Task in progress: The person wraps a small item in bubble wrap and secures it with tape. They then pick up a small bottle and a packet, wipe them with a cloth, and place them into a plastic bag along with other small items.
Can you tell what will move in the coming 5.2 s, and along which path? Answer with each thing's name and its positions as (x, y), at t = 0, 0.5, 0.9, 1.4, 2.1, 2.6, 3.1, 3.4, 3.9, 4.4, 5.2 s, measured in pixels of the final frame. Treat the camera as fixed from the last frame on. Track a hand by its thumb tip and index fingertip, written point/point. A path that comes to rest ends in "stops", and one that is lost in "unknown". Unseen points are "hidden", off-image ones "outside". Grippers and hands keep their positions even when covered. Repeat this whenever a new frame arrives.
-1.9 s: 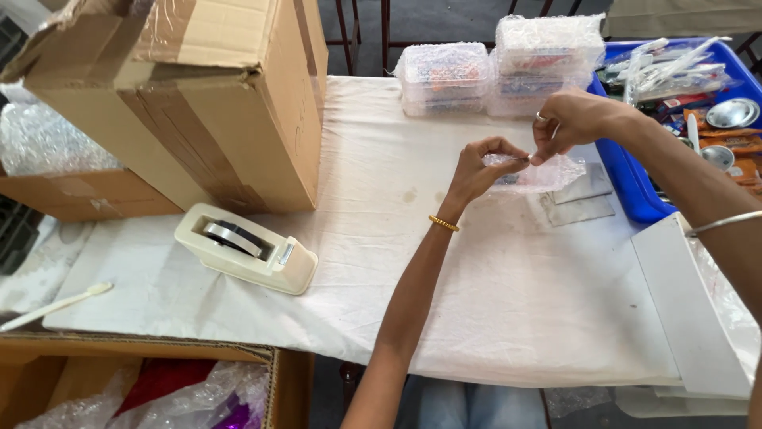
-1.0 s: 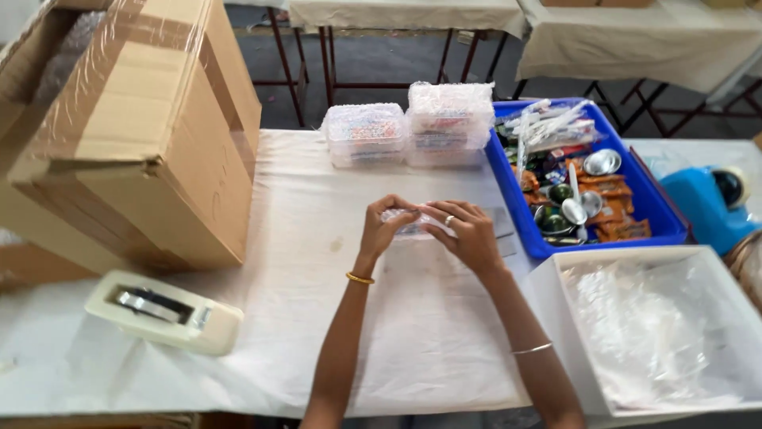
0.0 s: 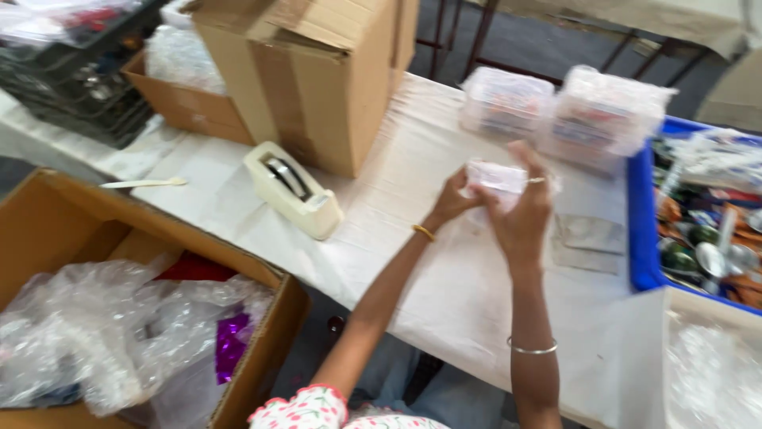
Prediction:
bubble-wrapped plastic box: (500, 185) (507, 197) (511, 186) (522, 198) (517, 195) (511, 202) (511, 202) (511, 202) (511, 202) (518, 196) (529, 213)
left hand: (492, 198)/(487, 163) (491, 214)/(473, 177) (494, 206)/(476, 174) (499, 215)/(480, 183) (520, 184)/(510, 171) (518, 173)/(497, 181) (515, 176)/(498, 182) (517, 177)/(499, 184) (518, 175)/(501, 184) (527, 214)/(512, 176) (510, 215)/(518, 176)
right hand: (474, 195)/(510, 160) (295, 186)/(310, 195) (321, 199)/(325, 207) (373, 205)/(373, 214) (557, 172)/(572, 161) (559, 170)/(560, 165) (516, 185)/(517, 176) (512, 192)/(519, 185) (518, 194)/(532, 172) (525, 185)/(531, 167) (531, 205)/(533, 205)

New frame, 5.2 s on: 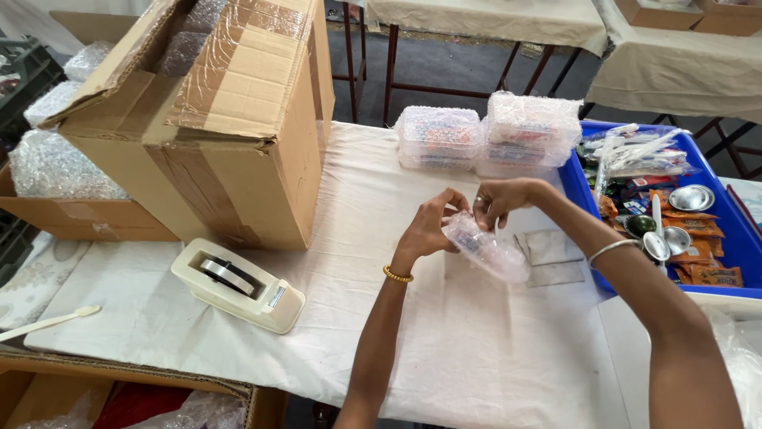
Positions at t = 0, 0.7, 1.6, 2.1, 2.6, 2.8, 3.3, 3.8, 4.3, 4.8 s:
bubble-wrapped plastic box: (486, 248) (469, 248) (467, 231) (448, 223) (435, 238) (435, 240) (433, 240) (432, 238) (434, 232) (432, 229)
left hand: (467, 250)/(465, 210) (453, 245)/(457, 208) (446, 241)/(453, 207) (446, 201)/(425, 166) (466, 238)/(453, 194) (465, 234)/(457, 197) (455, 232)/(433, 172) (469, 225)/(447, 182) (474, 222)/(452, 178) (475, 217)/(455, 174)
right hand: (481, 231)/(483, 229) (465, 230)/(481, 220) (513, 204)/(489, 204) (467, 211)/(488, 193) (464, 218)/(469, 216) (461, 217)/(467, 220) (461, 215)/(461, 230) (286, 273)/(286, 258) (238, 276)/(256, 279) (270, 287)/(290, 290)

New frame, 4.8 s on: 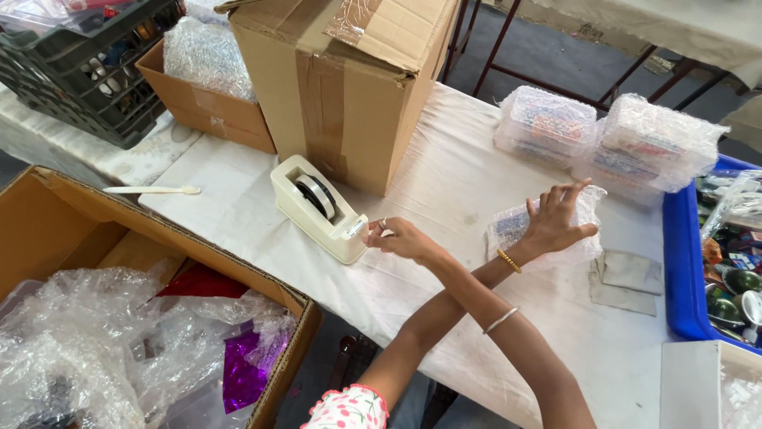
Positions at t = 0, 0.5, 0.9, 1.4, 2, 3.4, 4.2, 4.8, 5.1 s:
bubble-wrapped plastic box: (548, 230) (548, 237) (553, 245) (552, 247) (553, 245) (543, 249) (544, 244) (554, 229) (555, 227)
left hand: (593, 231)/(585, 180) (592, 233)/(591, 186) (579, 233)/(586, 191) (581, 232)/(588, 193) (590, 226)/(595, 206) (570, 221)/(586, 204) (574, 211)/(578, 202) (561, 195)/(571, 194) (564, 204)/(574, 199)
right hand: (366, 239)/(382, 248) (545, 248)/(541, 242) (596, 249)/(601, 238) (581, 245)/(591, 223) (581, 241)/(600, 202) (584, 217)/(588, 209) (526, 273)/(577, 209) (539, 261)/(570, 189) (539, 259)/(571, 189)

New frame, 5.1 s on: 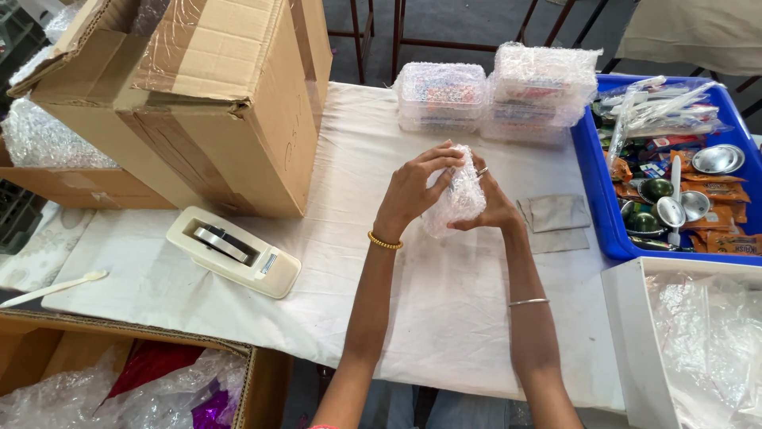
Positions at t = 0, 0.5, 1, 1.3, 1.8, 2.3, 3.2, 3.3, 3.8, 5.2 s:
bubble-wrapped plastic box: (455, 194) (453, 189) (461, 190) (461, 185) (459, 183) (464, 180) (477, 199) (482, 199) stops
left hand: (452, 171)/(460, 163) (469, 220)/(453, 159) (486, 209)/(466, 156) (487, 207)/(468, 154) (487, 205)/(469, 152) (482, 206)/(461, 151) (497, 230)/(491, 172) (499, 233)/(497, 179) (502, 232)/(499, 179) (508, 238)/(497, 184)
right hand: (452, 229)/(463, 151) (447, 232)/(470, 148) (248, 256)/(279, 258) (245, 264)/(260, 266) (292, 274)/(309, 273) (379, 239)/(378, 239) (524, 155)/(519, 162) (516, 154)/(515, 168) (516, 153)/(514, 171) (505, 172)/(517, 195)

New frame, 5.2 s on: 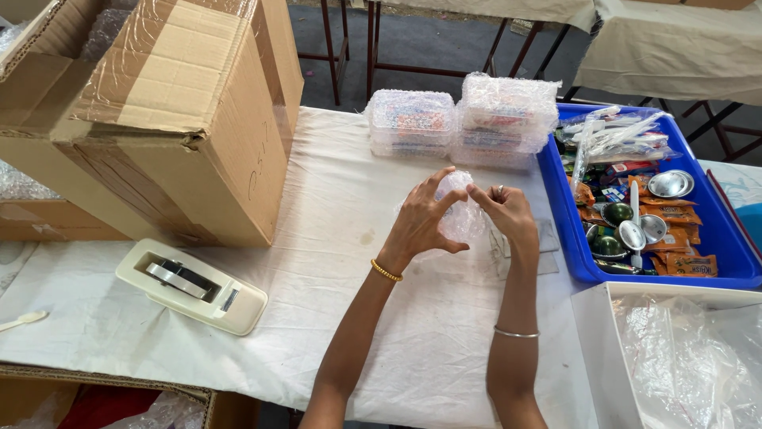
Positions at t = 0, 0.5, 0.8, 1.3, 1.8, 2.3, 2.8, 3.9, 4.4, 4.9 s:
bubble-wrapped plastic box: (452, 217) (456, 221) (457, 219) (445, 216) (432, 210) (427, 208) (412, 182) (433, 167) (390, 138) (412, 80)
left hand: (474, 248)/(463, 199) (472, 258)/(474, 180) (470, 254)/(472, 191) (460, 247)/(459, 191) (446, 240)/(443, 189) (443, 233)/(433, 182) (381, 166)/(364, 153) (377, 164)/(402, 165) (363, 158)/(351, 152) (402, 84)/(360, 84)
right hand: (470, 187)/(482, 209) (475, 195)/(489, 217) (475, 199)/(491, 223) (472, 208)/(478, 218) (442, 218)/(440, 199) (443, 216)/(439, 203) (433, 242)/(450, 165) (460, 199)/(463, 178) (486, 180)/(552, 131) (574, 175)/(628, 158)

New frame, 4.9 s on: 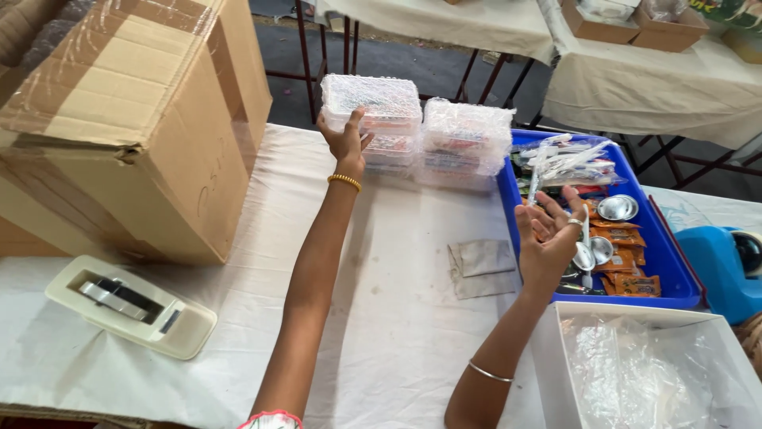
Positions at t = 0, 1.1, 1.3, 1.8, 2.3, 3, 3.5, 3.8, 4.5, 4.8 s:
bubble-wrapped plastic box: (371, 107) (380, 119) stops
small orange packet: hidden hidden hidden hidden (612, 252) (613, 240) (589, 187) hidden hidden hidden
left hand: (364, 111)/(324, 108) (371, 120)/(328, 122) (369, 133)/(313, 123) (408, 245)/(399, 236) (406, 244)/(400, 241) (404, 244)/(399, 241) (402, 244)/(397, 241) (399, 243)/(394, 241) (406, 242)/(401, 238) (406, 242)/(401, 240)
right hand: (520, 204)/(570, 189) (510, 211)/(544, 195) (498, 220)/(535, 197) (599, 208)/(613, 204) (600, 246)/(633, 246) (595, 240)/(622, 238) (591, 183)/(583, 182) (544, 191)/(541, 187) (534, 202)/(547, 197) (553, 216)/(559, 212)

